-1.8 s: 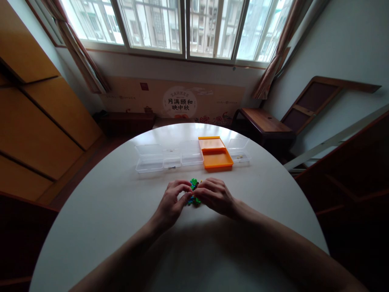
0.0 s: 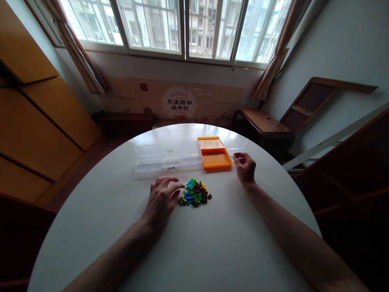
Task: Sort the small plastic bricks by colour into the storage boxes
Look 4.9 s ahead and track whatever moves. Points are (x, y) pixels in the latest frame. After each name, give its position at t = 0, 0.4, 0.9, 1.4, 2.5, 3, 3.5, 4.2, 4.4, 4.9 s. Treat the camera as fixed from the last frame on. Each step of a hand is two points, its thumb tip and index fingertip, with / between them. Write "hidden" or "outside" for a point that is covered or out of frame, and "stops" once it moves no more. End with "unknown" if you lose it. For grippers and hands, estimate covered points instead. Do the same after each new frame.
small beige brick: (184, 190) (183, 190) (183, 189) (191, 192) (242, 155) hidden hidden hidden hidden hidden
left hand: (177, 191)/(184, 189) (180, 192)/(184, 191) (182, 190)/(183, 191) (189, 191)/(190, 192) (174, 191)/(182, 187) (180, 192)/(185, 190) (179, 190)/(180, 192) (176, 186)/(177, 187) (176, 186)/(177, 187) (182, 193)/(185, 194)
right hand: (235, 156)/(234, 155) (230, 159)/(229, 158) (213, 173)/(210, 174) (192, 196)/(193, 196) (242, 153)/(241, 152) (218, 168)/(215, 168) (216, 168)/(214, 170) (216, 170)/(213, 172) (213, 172)/(212, 172) (195, 193)/(193, 192)

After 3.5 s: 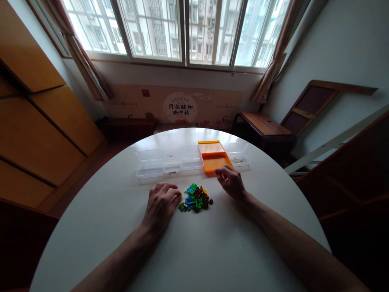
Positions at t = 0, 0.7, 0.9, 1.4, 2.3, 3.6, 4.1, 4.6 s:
left hand: (180, 195)/(181, 197) (177, 191)/(178, 192) (176, 191)/(177, 192) (183, 199)/(185, 200) (185, 198)/(187, 196) (180, 195)/(187, 188) (179, 194)/(181, 195) (179, 192)/(182, 192)
right hand: (217, 172)/(215, 174) (216, 174)/(214, 176) (213, 176)/(212, 177) (196, 199)/(194, 197) (200, 191)/(198, 190) (201, 191)/(199, 179) (189, 226)/(185, 191) (191, 199)/(189, 194)

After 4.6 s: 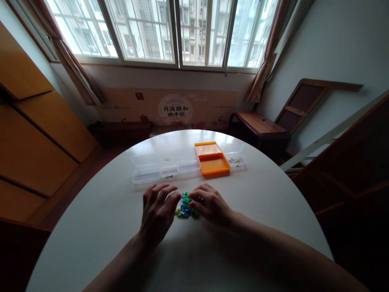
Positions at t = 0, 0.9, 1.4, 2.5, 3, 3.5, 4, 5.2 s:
small beige brick: (189, 201) (238, 159) (241, 156) hidden hidden hidden hidden hidden
small beige brick: hidden hidden hidden (181, 205) (187, 203) (188, 206) (208, 181) (233, 162)
left hand: (177, 198)/(180, 197) (181, 199)/(183, 197) (180, 200)/(182, 198) (180, 203)/(181, 206) (182, 204)/(185, 204) (183, 208)/(189, 209) (180, 201)/(182, 204) (176, 204)/(181, 203)
right hand: (190, 204)/(188, 199) (238, 157)/(237, 157) (241, 156)/(241, 154) (231, 165)/(227, 162) (192, 206)/(189, 205) (190, 208)/(189, 209) (209, 180)/(210, 183) (234, 161)/(232, 160)

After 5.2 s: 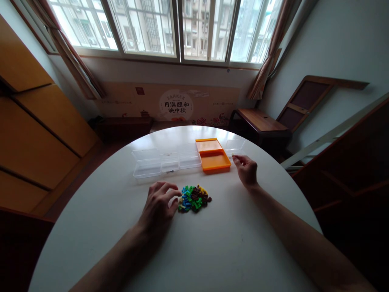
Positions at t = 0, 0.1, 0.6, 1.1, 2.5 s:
small beige brick: (180, 200) (180, 200) (180, 198) (180, 198) (192, 198)
left hand: (176, 197)/(181, 197) (177, 199)/(181, 198) (180, 197)/(182, 199) (179, 197)/(182, 197) (188, 197)/(190, 198)
right hand: (235, 157)/(232, 156) (232, 158)/(230, 158) (225, 163)/(221, 163) (209, 180)/(206, 181) (195, 197)/(196, 200)

